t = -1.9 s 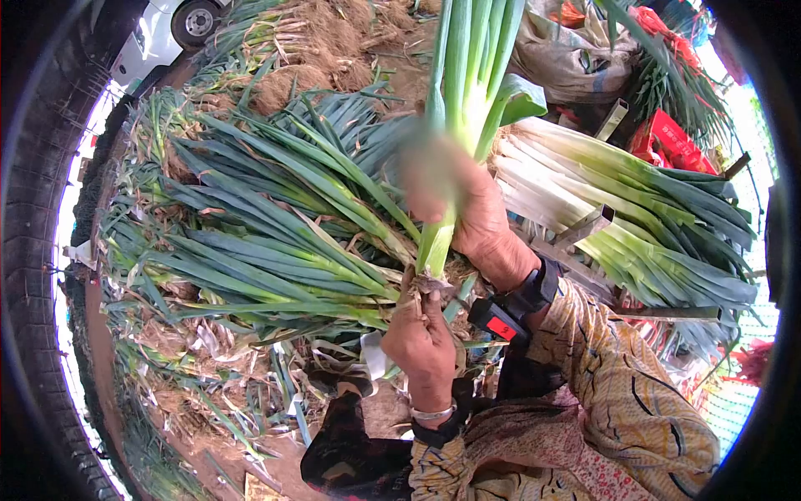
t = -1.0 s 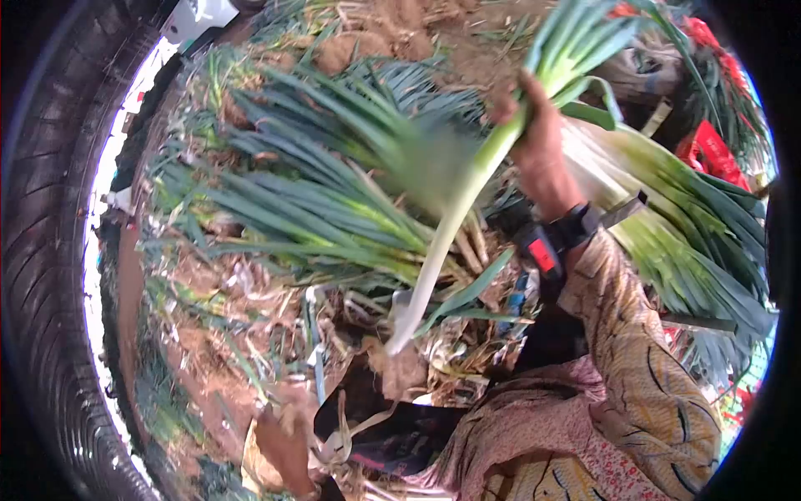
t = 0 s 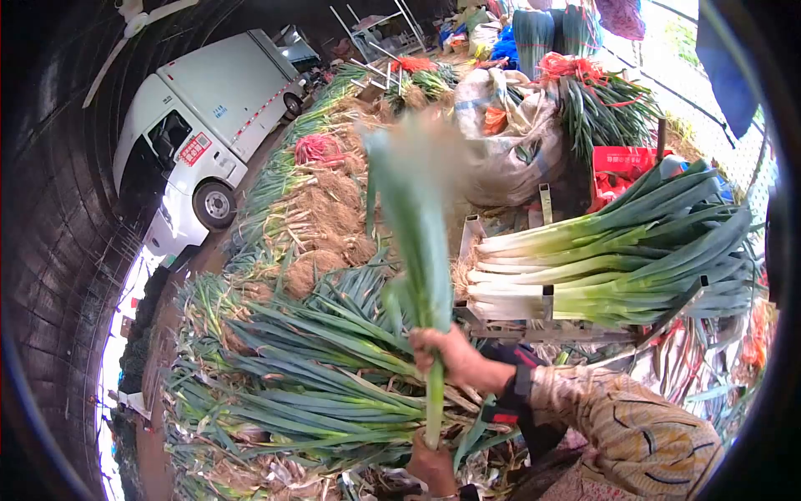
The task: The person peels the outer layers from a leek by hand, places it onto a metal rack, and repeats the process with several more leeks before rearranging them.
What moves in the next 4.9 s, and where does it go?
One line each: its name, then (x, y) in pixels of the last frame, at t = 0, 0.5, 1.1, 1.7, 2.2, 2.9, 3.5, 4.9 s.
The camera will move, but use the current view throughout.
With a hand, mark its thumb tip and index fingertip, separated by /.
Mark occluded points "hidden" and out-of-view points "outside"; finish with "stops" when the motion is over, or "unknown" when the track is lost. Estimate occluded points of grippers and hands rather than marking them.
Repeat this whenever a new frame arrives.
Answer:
long leek with white stem: (432, 301) (665, 200) (605, 235) (575, 254) (575, 254) hidden hidden hidden
leek with a dry brown leaf: (350, 348) (350, 348) (350, 348) (350, 348) (374, 356) (325, 415) (354, 457) (354, 457)
thick leek with spreading leaves: hidden hidden hidden hidden (359, 358) (359, 358) (359, 358) (420, 317)
thin leek: (412, 350) (412, 350) (412, 350) (412, 350) (412, 350) (441, 365) (481, 364) (481, 364)
left hand: (437, 438)/(421, 431) (420, 444)/(422, 444) (453, 436)/(450, 434) (451, 396)/(446, 398) (437, 388)/(428, 397) (392, 470)/(394, 469) (407, 377)/(403, 386) (470, 438)/(464, 436)
right hand: (415, 334)/(421, 338) (742, 146)/(732, 151) (599, 250)/(593, 237) (602, 270)/(575, 239) (603, 266)/(574, 239) (537, 265)/(512, 241) (396, 361)/(381, 348) (384, 313)/(378, 307)

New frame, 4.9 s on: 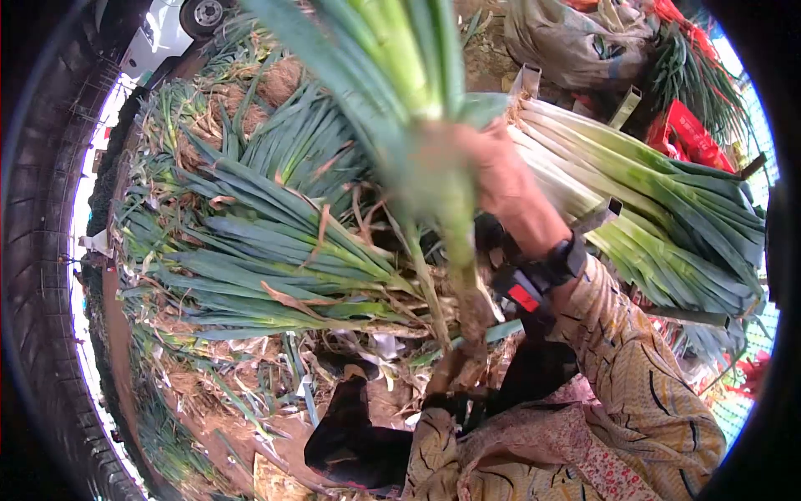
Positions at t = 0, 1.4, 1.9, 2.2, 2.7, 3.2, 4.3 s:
thick leek with spreading leaves: (441, 157) (485, 154) (536, 126) (461, 171) (433, 220) (368, 235) (365, 229)
left hand: (447, 335)/(439, 327) (343, 324)/(341, 318) (257, 379)/(243, 357) (321, 381)/(296, 339) (402, 433)/(405, 422) outside (355, 303)/(372, 293)
right hand: (430, 131)/(417, 118) (518, 89)/(513, 76) (643, 55)/(618, 28) (521, 70)/(495, 54) (409, 140)/(394, 142) (324, 209)/(328, 212) (337, 254)/(325, 229)

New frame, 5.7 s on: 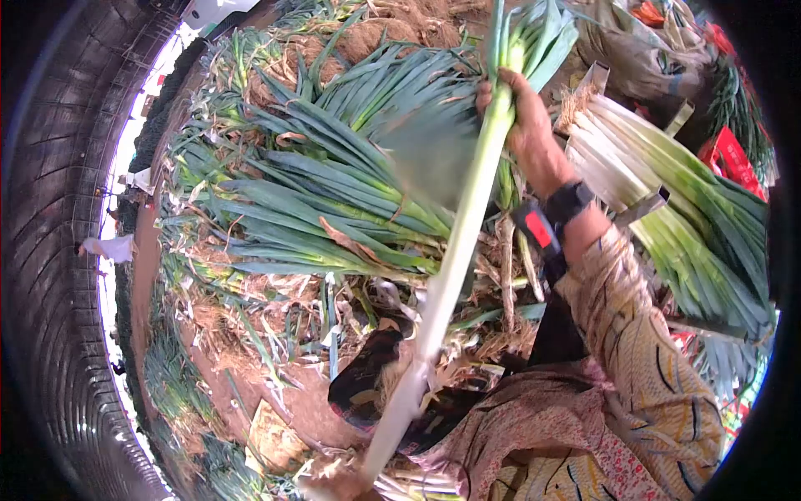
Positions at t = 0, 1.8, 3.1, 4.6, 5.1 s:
thick leek with spreading leaves: (491, 144) hidden (707, 146) (727, 178) (710, 151)
left hand: (363, 473)/(341, 445) (694, 215)/(707, 170) (644, 124)/(645, 102) (380, 300)/(367, 262) (355, 414)/(338, 382)

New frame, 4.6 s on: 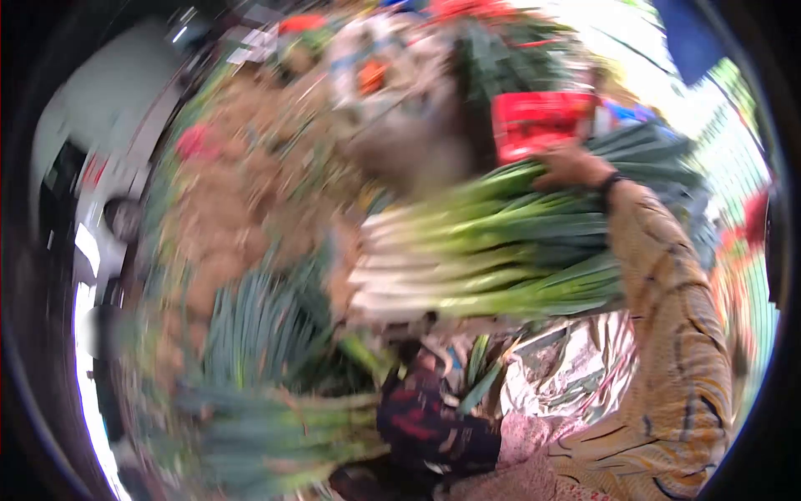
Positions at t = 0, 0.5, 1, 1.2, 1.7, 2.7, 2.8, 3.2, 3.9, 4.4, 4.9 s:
thick leek with spreading leaves: (507, 188) (390, 306) hidden hidden hidden hidden hidden hidden hidden hidden hidden
large leek with long blue-green leaves: hidden (366, 357) (366, 357) (366, 352) (275, 389) (251, 436) (256, 440) (280, 408) (330, 366) (275, 354) (301, 421)
left hand: outside/(279, 499) outside (381, 401)/(360, 397) (396, 378)/(380, 384) (326, 437)/(335, 432) (286, 440)/(286, 428) (309, 440)/(292, 434) (354, 443)/(367, 442) (389, 457)/(389, 465) (348, 471)/(311, 452) outside
right hand: (539, 185)/(536, 157) (339, 353)/(305, 316) (253, 424)/(251, 407) (257, 408)/(254, 389) (260, 419)/(265, 409) (246, 451)/(237, 427) (252, 457)/(241, 436) (253, 434)/(244, 414) (245, 365)/(244, 331) (196, 301)/(186, 290) (267, 360)/(271, 361)

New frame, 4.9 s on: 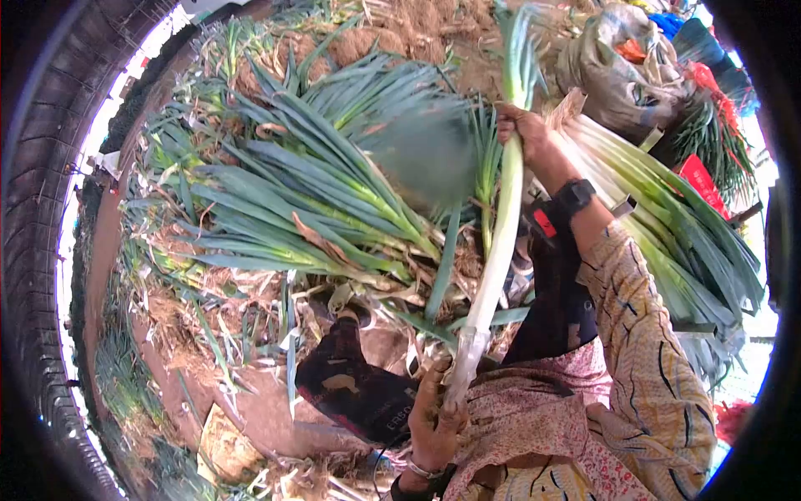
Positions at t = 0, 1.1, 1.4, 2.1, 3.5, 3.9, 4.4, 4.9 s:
large leek with long blue-green leaves: (512, 169) (369, 201) (436, 174) (700, 160) (761, 293) (723, 292) hidden (767, 307)
left hand: (455, 397)/(440, 367) (395, 467)/(395, 456) outside/(374, 494) (455, 340)/(435, 335) (273, 352)/(277, 336) (411, 354)/(373, 308) (583, 326)/(593, 302) (597, 346)/(609, 322)
right hand: (496, 103)/(499, 108) (380, 172)/(386, 177) (424, 125)/(427, 134) (659, 105)/(652, 110) (751, 219)/(742, 169) unknown

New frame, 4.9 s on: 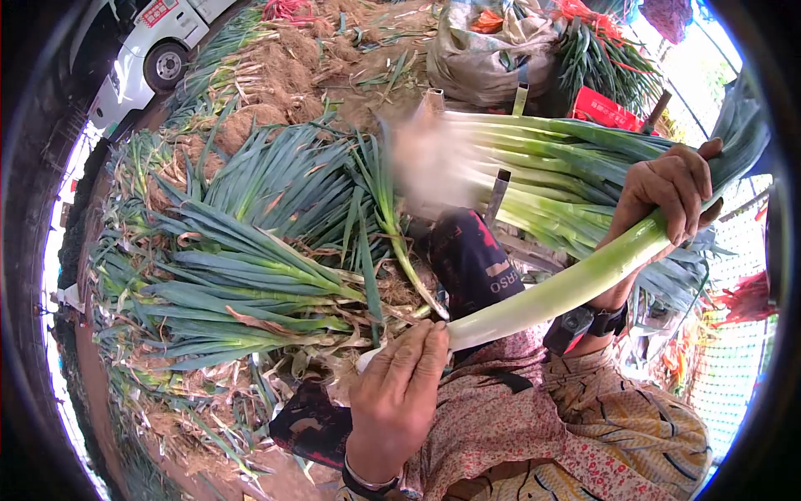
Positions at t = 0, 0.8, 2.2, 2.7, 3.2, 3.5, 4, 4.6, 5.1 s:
large leek with long blue-green leaves: (613, 263) (591, 222) (652, 185) (644, 157) (566, 149) (512, 148) hidden hidden hidden
unpeeled leek with green leaves: (313, 278) (313, 278) (313, 278) (313, 278) (313, 278) (313, 278) (305, 274) (294, 291) (295, 272)
left hand: (441, 355)/(435, 331) (315, 360)/(259, 326) (512, 253)/(518, 236) (239, 318)/(228, 305) unknown
right hand: (721, 213)/(716, 138) (710, 176)/(683, 137) (711, 165)/(703, 136) (703, 152)/(694, 147) unknown

